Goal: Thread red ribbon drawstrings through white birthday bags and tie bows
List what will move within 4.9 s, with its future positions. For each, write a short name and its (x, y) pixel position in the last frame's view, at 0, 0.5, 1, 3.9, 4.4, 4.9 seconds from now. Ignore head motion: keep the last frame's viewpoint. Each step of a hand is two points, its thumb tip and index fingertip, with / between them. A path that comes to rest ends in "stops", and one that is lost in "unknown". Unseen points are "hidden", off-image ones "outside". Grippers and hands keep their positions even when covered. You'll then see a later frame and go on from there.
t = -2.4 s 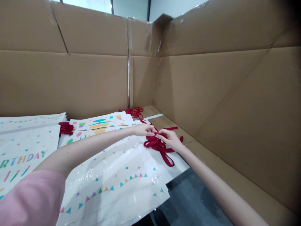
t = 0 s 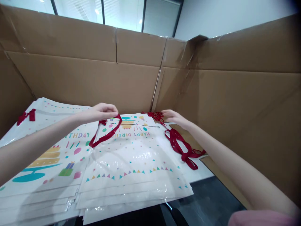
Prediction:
single red ribbon: (107, 136) (137, 129) (144, 124) (137, 150) stops
thin metal threading rod: (134, 125) hidden hidden (97, 142) (100, 141) (101, 143)
left hand: (118, 115)/(116, 118) (113, 127)/(109, 131) unknown
right hand: (165, 120)/(161, 113) (145, 127)/(152, 135) (180, 121)/(190, 123) (137, 141)/(138, 144) (138, 142)/(140, 146) (138, 143)/(141, 147)

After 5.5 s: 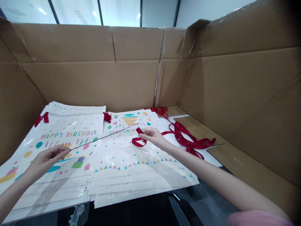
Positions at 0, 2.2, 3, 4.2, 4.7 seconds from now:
single red ribbon: (139, 143) (151, 147) (175, 136) (196, 164) (196, 166)
thin metal threading rod: (104, 137) (115, 156) (178, 155) (218, 201) (208, 192)
left hand: (70, 153)/(69, 154) (78, 181)/(78, 181) (125, 172)/(128, 158) (157, 157)/(157, 152) (167, 152)/(165, 143)
right hand: (139, 135)/(142, 139) (151, 134)/(149, 136) (167, 102)/(169, 108) (176, 153)/(182, 155) (176, 148)/(179, 153)

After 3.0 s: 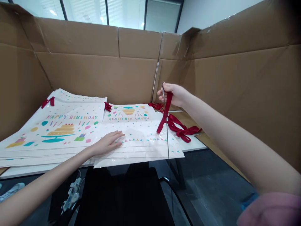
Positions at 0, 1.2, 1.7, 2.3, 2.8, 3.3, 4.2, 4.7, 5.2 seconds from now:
single red ribbon: (166, 113) (182, 139) (182, 142) (180, 141) (180, 142) (179, 143) (175, 148) stops
thin metal threading rod: (167, 129) (197, 164) (190, 160) (185, 155) (185, 157) (186, 166) (178, 164) (178, 166) (174, 162)
left hand: (122, 143)/(125, 136) (150, 134)/(150, 132) (159, 134)/(158, 129) (157, 131)/(158, 131) (156, 130)/(157, 133) (156, 131)/(157, 133) (160, 133)/(157, 135) (159, 132)/(157, 135) (159, 135)/(158, 133)
right hand: (160, 84)/(161, 89) (166, 131)/(171, 134) (166, 128)/(169, 134) (165, 127)/(166, 132) (165, 127)/(166, 132) (163, 129)/(166, 134) (161, 129)/(162, 134) (161, 130)/(162, 135) (163, 129)/(163, 133)

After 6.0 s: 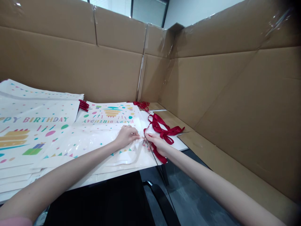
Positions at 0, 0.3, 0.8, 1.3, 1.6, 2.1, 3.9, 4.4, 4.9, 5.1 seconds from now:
single red ribbon: (158, 154) (159, 153) (163, 147) (162, 146) stops
thin metal threading rod: (162, 178) (166, 179) (188, 169) (192, 162) (193, 161) (197, 157) (212, 157) (208, 158) (211, 158) (209, 157)
right hand: (144, 134)/(146, 139) (144, 134)/(146, 140) (143, 133)/(150, 136) (140, 138)/(147, 138) (140, 138)/(147, 138) (140, 140)/(146, 138) (140, 143)/(147, 142) stops

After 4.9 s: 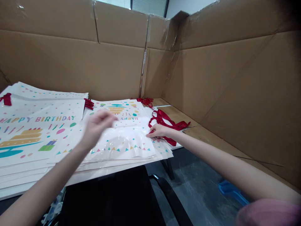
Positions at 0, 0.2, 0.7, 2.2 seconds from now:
thin metal threading rod: (219, 152) (216, 151) (216, 150) (202, 151)
left hand: (123, 124)/(127, 123) (143, 142)/(146, 140) (142, 142)/(149, 138) (143, 132)/(143, 134)
right hand: (146, 139)/(152, 139) (145, 138)/(152, 138) (147, 138)/(152, 136) (146, 132)/(153, 133)

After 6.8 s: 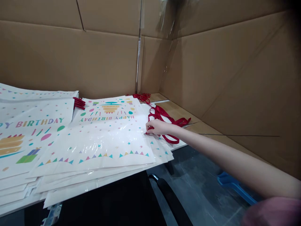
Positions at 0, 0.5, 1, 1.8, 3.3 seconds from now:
single red ribbon: (168, 139) (172, 138) (173, 139) (155, 130) (166, 135)
thin metal threading rod: (214, 134) (211, 132) (206, 134) (197, 134) (185, 132)
white birthday bag: (103, 133) (104, 133) (108, 130) (110, 128) (110, 128)

